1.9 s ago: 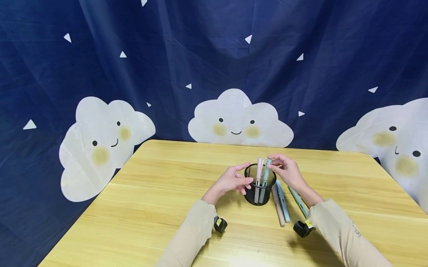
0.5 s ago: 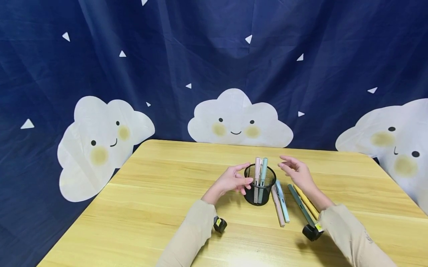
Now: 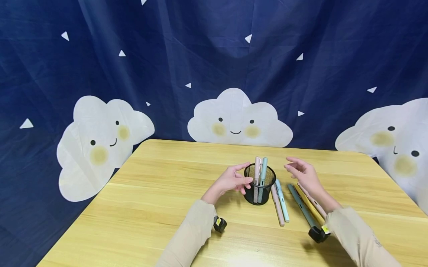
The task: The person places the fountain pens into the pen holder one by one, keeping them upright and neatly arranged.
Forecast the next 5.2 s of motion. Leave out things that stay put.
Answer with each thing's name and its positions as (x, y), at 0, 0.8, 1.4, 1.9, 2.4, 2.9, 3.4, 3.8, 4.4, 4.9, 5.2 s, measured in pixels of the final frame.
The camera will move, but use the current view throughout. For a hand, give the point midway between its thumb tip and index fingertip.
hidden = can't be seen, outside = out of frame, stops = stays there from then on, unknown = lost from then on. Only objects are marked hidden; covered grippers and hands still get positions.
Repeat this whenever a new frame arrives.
right hand: (287, 162) (294, 168) (301, 173) (302, 180) (304, 187) (304, 189) (305, 190) (306, 192) (311, 195) (314, 188) (314, 184)

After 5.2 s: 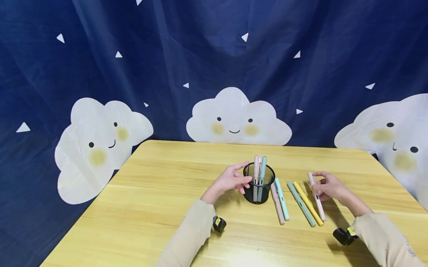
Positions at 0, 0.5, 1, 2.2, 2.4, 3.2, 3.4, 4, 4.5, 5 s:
pale pink fountain pen: (316, 196) (312, 190) (308, 185) (298, 176) (296, 174) (284, 168) (282, 167) (277, 162) (273, 161) (268, 162)
right hand: (313, 182) (306, 176) (303, 173) (297, 164) (295, 161) (286, 153) (285, 151) (281, 147) (278, 146) (273, 147)

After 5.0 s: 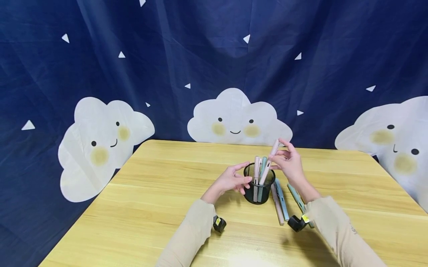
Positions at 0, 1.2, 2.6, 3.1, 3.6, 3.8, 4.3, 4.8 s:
pale pink fountain pen: (269, 162) (260, 168) (256, 176) (256, 178) stops
right hand: (273, 148) (262, 153) (257, 160) (259, 161) (260, 162) (260, 162) (262, 162) (266, 162)

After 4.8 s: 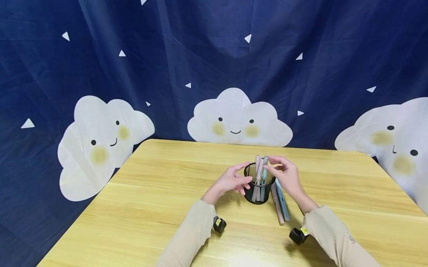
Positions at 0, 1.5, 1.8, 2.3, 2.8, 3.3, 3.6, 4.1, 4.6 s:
yellow fountain pen: (304, 191) (304, 191) (304, 191) (304, 191) (304, 191) (304, 191) (304, 191) (304, 191) (310, 204)
right hand: (267, 163) (290, 168) (294, 170) (298, 175) (300, 179) (300, 182) (299, 184) (298, 187) (299, 189)

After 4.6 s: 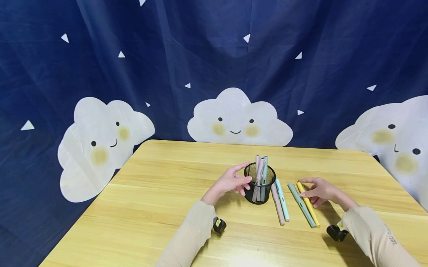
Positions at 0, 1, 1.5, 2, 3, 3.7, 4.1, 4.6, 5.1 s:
yellow fountain pen: (308, 204) (309, 203) (306, 197) (306, 192) (294, 178) (288, 167) (282, 163) (278, 161) (276, 161)
right hand: (299, 189) (301, 188) (301, 182) (303, 176) (293, 161) (292, 151) (289, 146) (287, 146) (282, 145)

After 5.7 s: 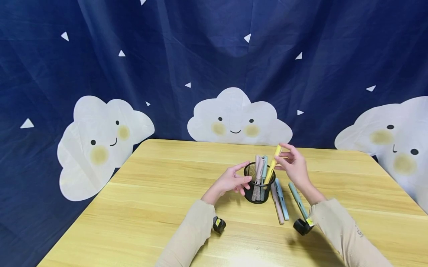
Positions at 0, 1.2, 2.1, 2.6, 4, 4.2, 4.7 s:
yellow fountain pen: (272, 165) (266, 177) stops
right hand: (276, 150) (271, 158) (276, 159) (281, 163) (290, 174) (291, 175) (292, 177)

